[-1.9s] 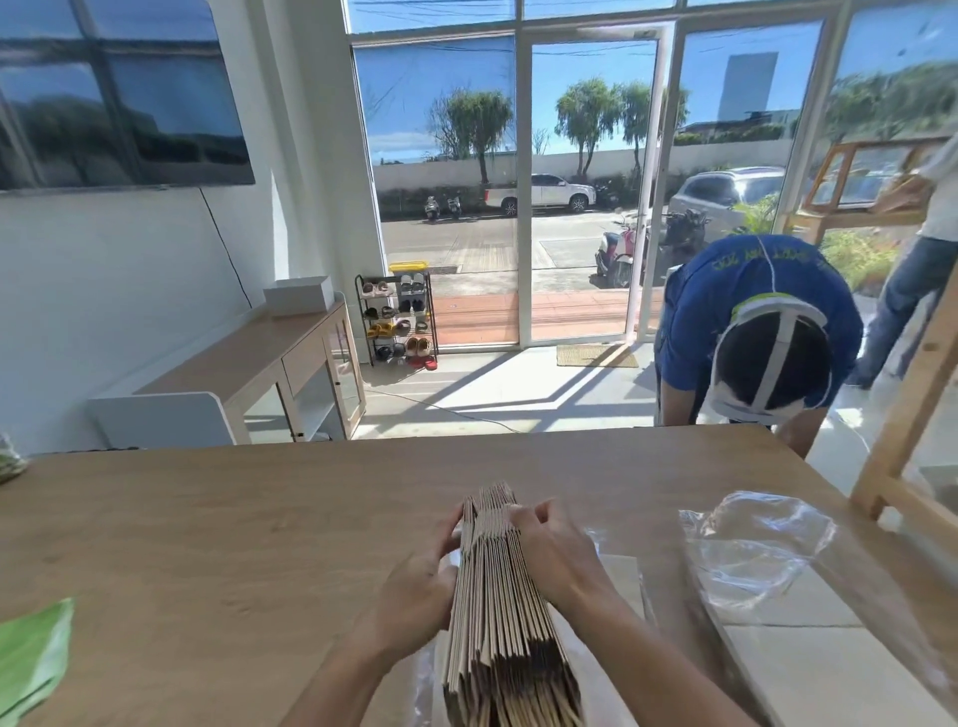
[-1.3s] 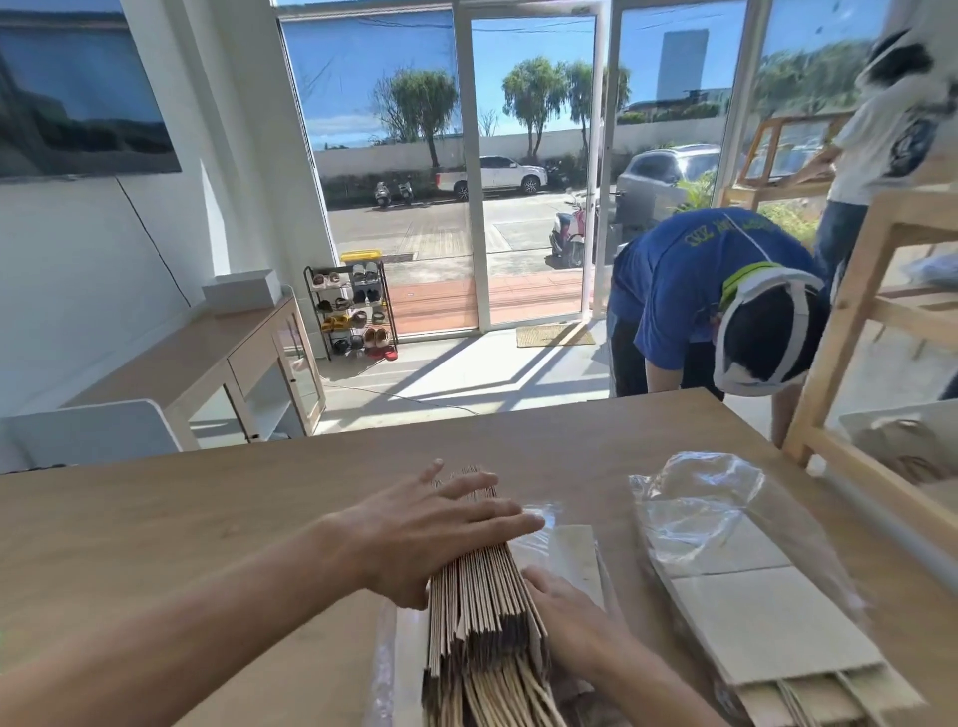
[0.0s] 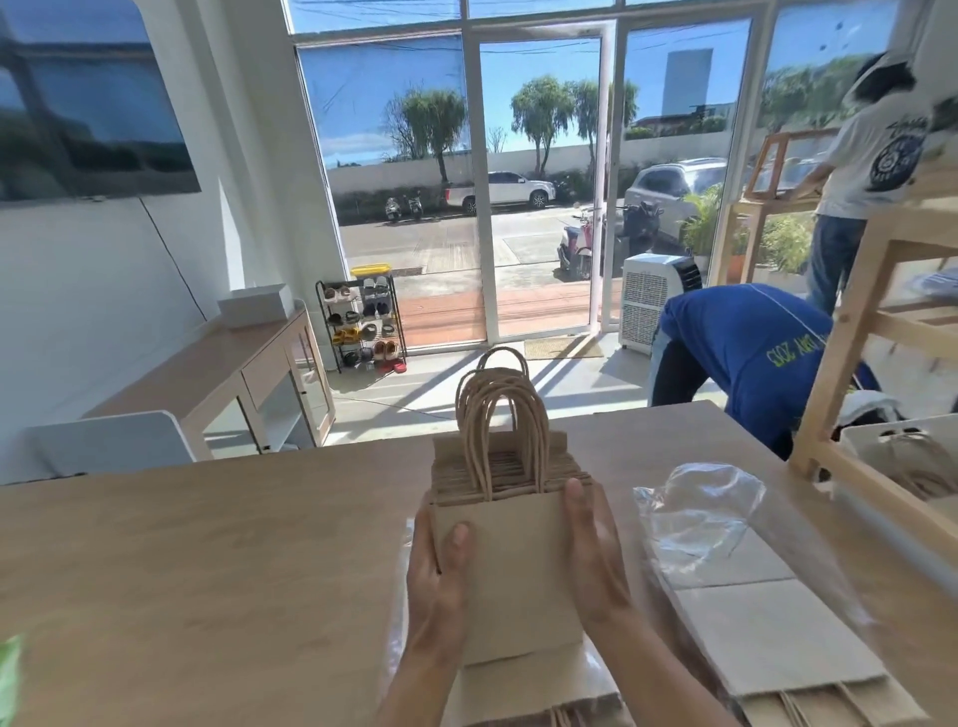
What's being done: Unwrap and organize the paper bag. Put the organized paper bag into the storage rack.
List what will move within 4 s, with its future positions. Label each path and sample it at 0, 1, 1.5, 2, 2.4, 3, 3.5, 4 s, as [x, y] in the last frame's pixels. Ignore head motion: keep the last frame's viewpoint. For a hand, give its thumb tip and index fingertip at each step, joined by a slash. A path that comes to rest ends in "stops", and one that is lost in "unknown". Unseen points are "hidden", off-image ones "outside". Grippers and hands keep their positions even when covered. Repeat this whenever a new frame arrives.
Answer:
stack of small brown paper bags: [509, 555] [499, 560] [594, 496] outside hidden outside outside outside
left hand: [471, 523]/[453, 480] [453, 532]/[454, 512] [539, 449]/[544, 440] outside outside outside outside outside
right hand: [574, 486]/[546, 477] [558, 514]/[535, 512] [686, 463]/[644, 465] outside unknown

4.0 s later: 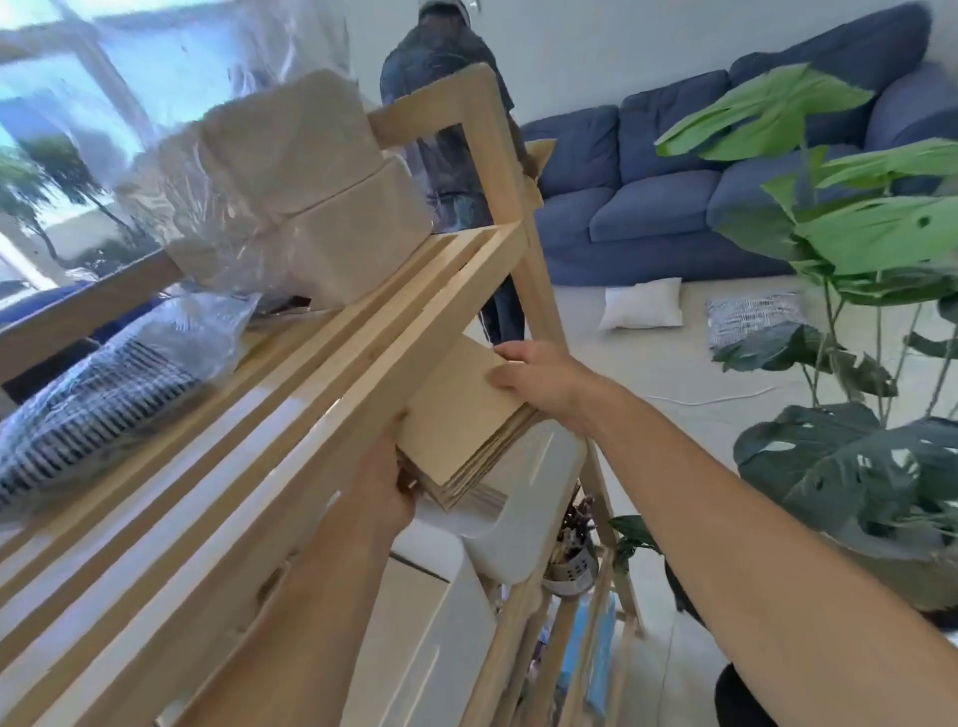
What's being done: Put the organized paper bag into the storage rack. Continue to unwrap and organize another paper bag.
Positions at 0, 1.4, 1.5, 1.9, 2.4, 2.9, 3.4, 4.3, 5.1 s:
stack of small brown paper bags: [464, 417] [465, 438] [465, 438] [465, 438] [465, 438] hidden hidden hidden hidden
right hand: [487, 375]/[473, 365] [494, 373]/[506, 356] [491, 381]/[505, 363] [501, 547]/[530, 542] outside unknown

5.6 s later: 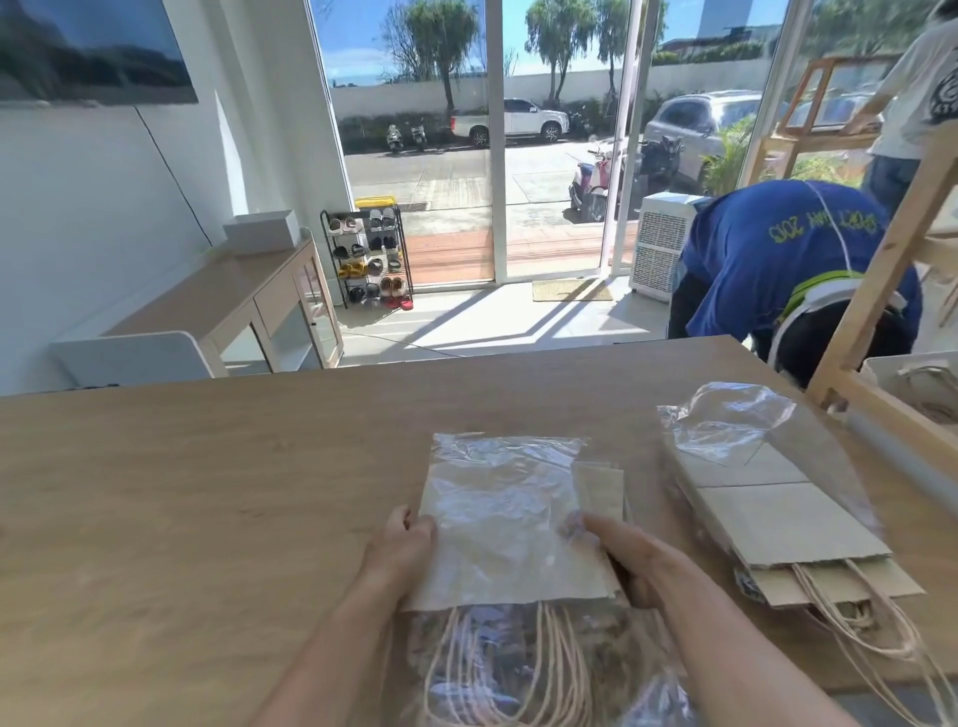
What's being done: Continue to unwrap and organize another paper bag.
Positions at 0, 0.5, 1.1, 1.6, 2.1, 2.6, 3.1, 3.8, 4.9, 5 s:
stack of wide brown paper bags: [506, 537] [490, 526] [539, 510] [580, 521] [603, 494] [631, 415] [530, 402] [503, 478] [480, 472] [479, 473]
clear plastic wrapper: [509, 585] [493, 587] [488, 568] [493, 570] [448, 570] [453, 556] [442, 567] [403, 563] stops
left hand: [434, 516]/[427, 510] [409, 499]/[418, 518] [402, 498]/[396, 470] [469, 529]/[472, 502] [453, 535]/[434, 496] [526, 600]/[473, 509] [518, 568]/[466, 511] [453, 455]/[455, 445] [498, 411]/[468, 362] [500, 411]/[474, 363]
right hand: [555, 546]/[556, 547] [532, 528]/[529, 531] [587, 500]/[587, 505] [617, 518]/[610, 529] [642, 486]/[633, 495] [647, 391]/[652, 390] [533, 367]/[548, 367] [469, 429]/[508, 426] [494, 401]/[494, 420] [495, 398]/[494, 419]

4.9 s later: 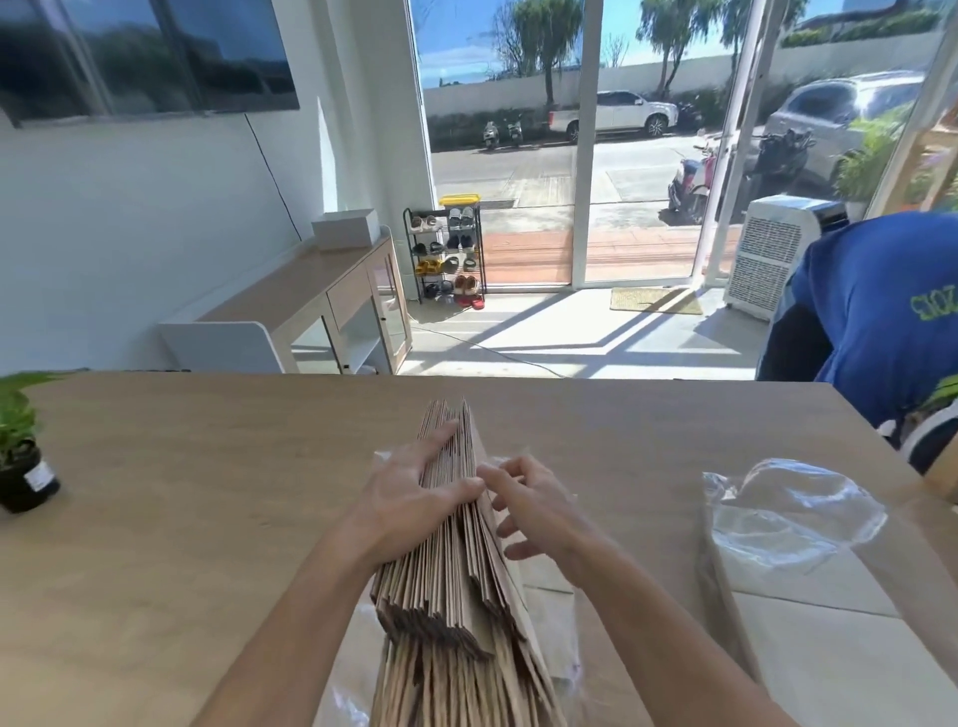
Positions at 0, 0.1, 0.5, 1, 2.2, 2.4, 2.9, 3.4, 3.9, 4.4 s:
stack of wide brown paper bags: [452, 540] [449, 542] [450, 545] [466, 549] stops
left hand: [480, 473]/[461, 408] [481, 475]/[466, 410] [485, 476]/[476, 417] [491, 476]/[484, 416] [489, 510]/[489, 420] [495, 504]/[487, 421] [463, 497]/[488, 422] [466, 498]/[488, 422] [469, 498]/[484, 424] [474, 495]/[484, 425]
right hand: [480, 459]/[486, 475] [483, 455]/[486, 475] [474, 449]/[485, 463] [530, 447]/[498, 452] [480, 458]/[509, 449] [483, 459]/[503, 447] [519, 457]/[494, 468] [476, 465]/[499, 470] [496, 461]/[490, 467] [493, 466]/[490, 463]

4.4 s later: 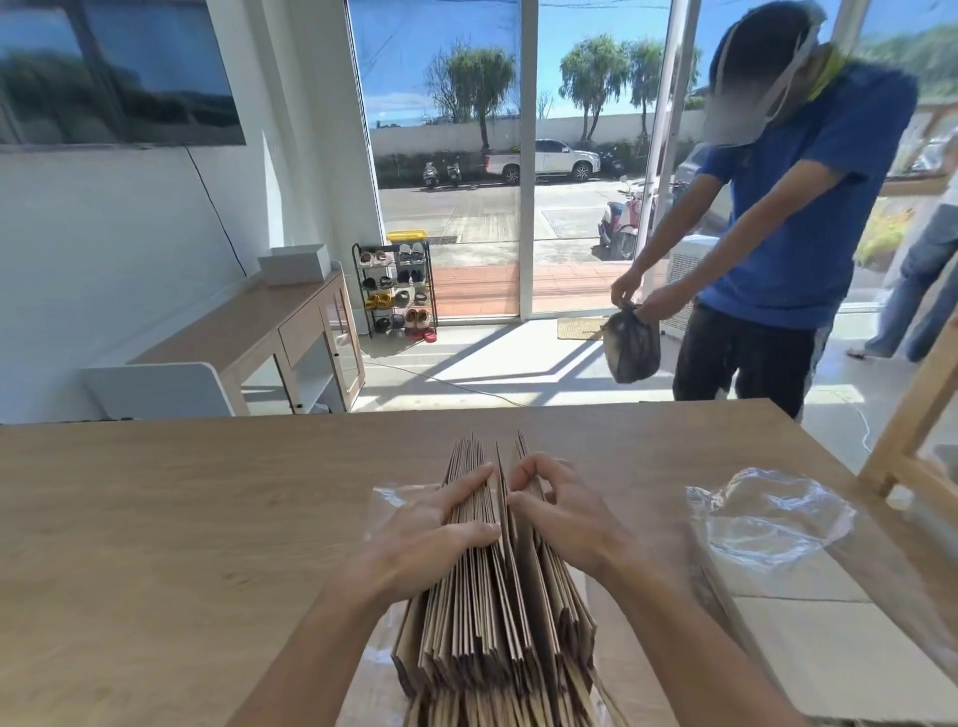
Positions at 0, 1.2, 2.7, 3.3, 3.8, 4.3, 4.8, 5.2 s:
left hand: [501, 524]/[500, 454] [510, 524]/[504, 453] [487, 539]/[506, 458] [479, 544]/[496, 458] [482, 546]/[492, 456] [490, 545]/[494, 455] [484, 548]/[489, 455] [482, 556]/[489, 457]
right hand: [510, 493]/[509, 491] [497, 501]/[515, 488] [511, 501]/[500, 497] [487, 513]/[496, 508] [499, 510]/[487, 501] [487, 512]/[494, 499] [500, 515]/[479, 490] [484, 509]/[494, 506]

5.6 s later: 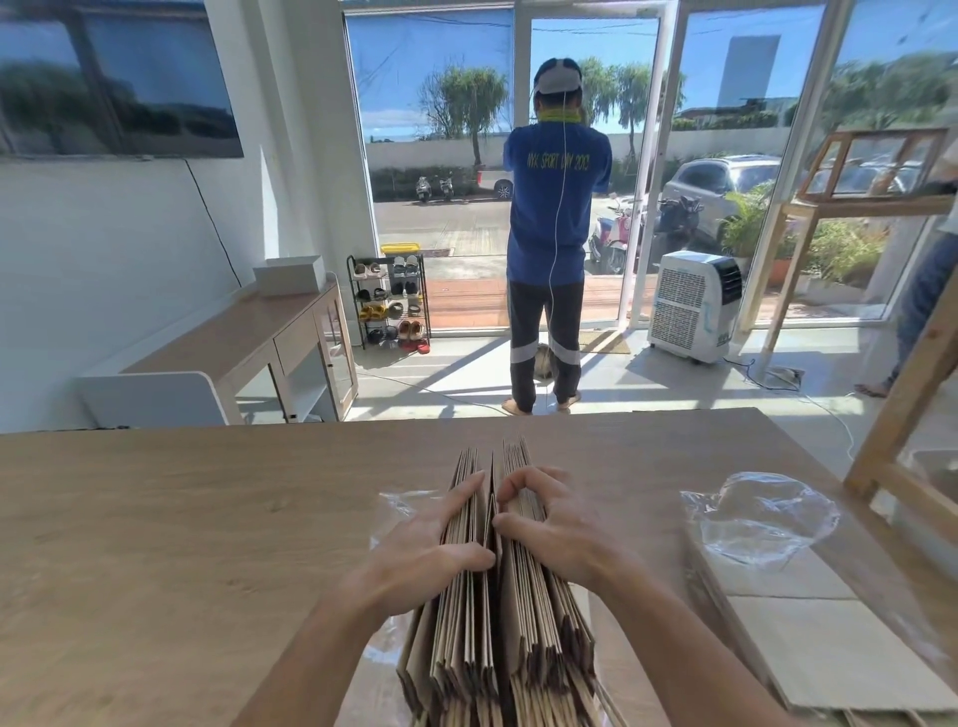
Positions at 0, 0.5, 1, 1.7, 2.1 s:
left hand: [496, 554]/[488, 461] [472, 547]/[494, 464] [478, 548]/[494, 461] [482, 547]/[488, 457] [494, 554]/[484, 458]

